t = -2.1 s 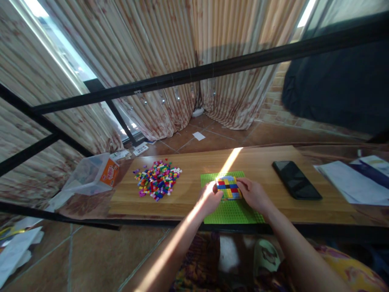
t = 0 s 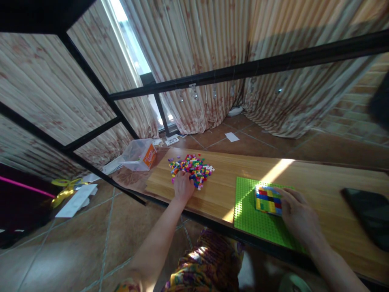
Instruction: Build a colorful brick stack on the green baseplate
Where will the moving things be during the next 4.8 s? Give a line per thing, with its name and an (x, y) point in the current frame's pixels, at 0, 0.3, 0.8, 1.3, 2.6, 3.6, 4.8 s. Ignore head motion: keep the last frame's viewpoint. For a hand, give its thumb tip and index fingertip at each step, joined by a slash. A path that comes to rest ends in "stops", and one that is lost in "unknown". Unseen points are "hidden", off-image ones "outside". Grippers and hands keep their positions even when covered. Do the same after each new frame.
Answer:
long blue brick: hidden hidden (231, 196) (257, 191) (275, 193) (268, 188) (270, 193)
left hand: (190, 180)/(191, 177) (190, 179)/(191, 178) (230, 199)/(229, 197) (258, 194)/(256, 193) (276, 199)/(270, 196) (272, 197)/(272, 187) (187, 191)/(186, 185)
right hand: (282, 199)/(274, 189) (282, 199)/(275, 189) (282, 198)/(277, 190) (284, 198)/(276, 189) (284, 193)/(278, 187) (271, 188)/(272, 186) (284, 193)/(280, 191)

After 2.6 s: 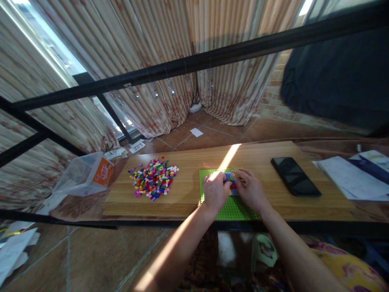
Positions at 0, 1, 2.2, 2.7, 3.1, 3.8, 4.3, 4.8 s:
left hand: (230, 184)/(226, 183) (227, 182)/(227, 174) (154, 201)/(152, 195) (161, 196)/(158, 187) (150, 184)/(150, 178) (143, 188)/(146, 187) (157, 183)/(158, 184) (209, 193)/(210, 196)
right hand: (235, 177)/(231, 173) (226, 175)/(228, 172) (235, 176)/(234, 175) (233, 178)/(234, 177) (234, 179)/(234, 177) (233, 180)/(234, 178) (233, 177)/(232, 174) (209, 193)/(207, 195)

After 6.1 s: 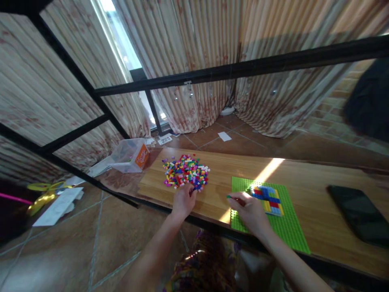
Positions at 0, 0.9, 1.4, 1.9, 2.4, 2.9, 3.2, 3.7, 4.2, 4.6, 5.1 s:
pile of colorful bricks: (186, 172) (175, 171) (177, 173) (178, 170) (185, 171) stops
small blue brick: hidden hidden hidden hidden (190, 186) (196, 189) (197, 189) (196, 189) (208, 192) (212, 190) (208, 183)
left hand: (195, 191)/(194, 194) (188, 190)/(192, 189) (188, 190)/(192, 188) (188, 189)/(191, 188) (189, 183)/(191, 186) (195, 186)/(196, 192) (199, 190)/(199, 193) (199, 190)/(199, 193) (209, 190)/(209, 194) (203, 188)/(206, 189) (195, 176)/(195, 171)
right hand: (229, 199)/(228, 198) (188, 172)/(186, 170) (180, 174)/(182, 172) (183, 175)/(182, 175) (188, 182)/(189, 182) (198, 186)/(197, 189) (196, 188)/(195, 192) (207, 181)/(205, 179) (206, 197)/(205, 190) (211, 194)/(211, 191) (208, 186)/(207, 180)

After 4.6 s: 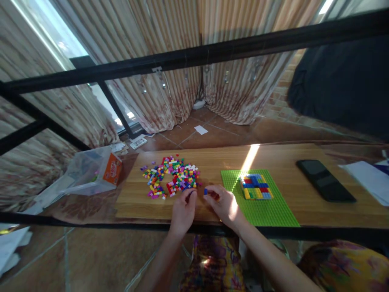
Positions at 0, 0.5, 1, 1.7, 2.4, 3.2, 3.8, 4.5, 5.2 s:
pile of colorful bricks: (172, 176) (172, 176) (178, 180) (180, 185) (180, 183) (179, 183) stops
small blue brick: (206, 191) (199, 184) hidden hidden hidden hidden hidden hidden hidden
small purple brick: hidden hidden hidden hidden hidden hidden (159, 172) (191, 184) (273, 183)
left hand: (197, 192)/(199, 192) (184, 180)/(183, 174) (168, 155)/(170, 152) (188, 167)/(192, 165) (146, 158)/(151, 158) (159, 167)/(158, 162) (160, 170)/(162, 170) (192, 184)/(193, 182) (179, 179)/(181, 179)
right hand: (206, 196)/(204, 193) (200, 187)/(198, 181) (202, 178)/(201, 174) (186, 167)/(184, 160) (194, 167)/(193, 162) (195, 166)/(193, 163) (194, 167)/(193, 164) (192, 184)/(189, 183) (272, 184)/(268, 181)

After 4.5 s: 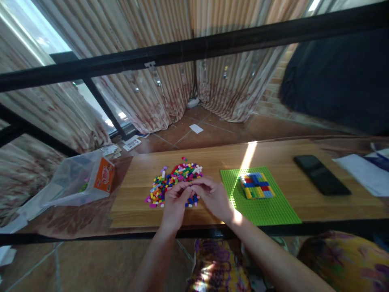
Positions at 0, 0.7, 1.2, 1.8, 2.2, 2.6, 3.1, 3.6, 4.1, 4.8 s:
small purple brick: (192, 187) (277, 182) (271, 173) (261, 174) (261, 175) (261, 175) (257, 175) (255, 175) (257, 173) hidden
left hand: (193, 187)/(194, 185) (178, 182)/(180, 181) (212, 197)/(214, 195) (228, 213)/(232, 213) (227, 212)/(231, 213) (227, 212)/(230, 211) (226, 211)/(229, 211) (232, 213)/(230, 199) (244, 228)/(235, 199) (248, 224)/(239, 197)
right hand: (193, 188)/(190, 187) (276, 183)/(270, 180) (270, 173)/(265, 173) (263, 174)/(257, 173) (263, 175)/(258, 174) (264, 176)/(257, 176) (260, 174)/(256, 174) (257, 173)/(252, 172) (259, 171)/(252, 173) (259, 173)/(256, 173)

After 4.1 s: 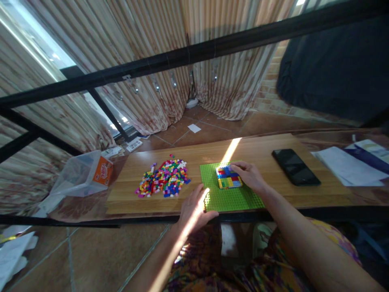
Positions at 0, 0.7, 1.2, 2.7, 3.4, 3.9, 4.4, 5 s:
small white brick: hidden hidden hidden (209, 195) (206, 206) (201, 207) (180, 218) (154, 196)
left hand: (215, 215)/(210, 190) (219, 211)/(213, 188) (173, 183)/(174, 179) (211, 195)/(209, 199) (211, 208)/(209, 214) (203, 209)/(200, 212) (180, 213)/(177, 209) (156, 197)/(158, 193)
right hand: (231, 165)/(229, 167) (234, 167)/(234, 167) (235, 167)/(234, 169) (210, 198)/(210, 199) (206, 207)/(209, 213) (210, 202)/(208, 203) (181, 190)/(180, 185) (192, 183)/(188, 182)

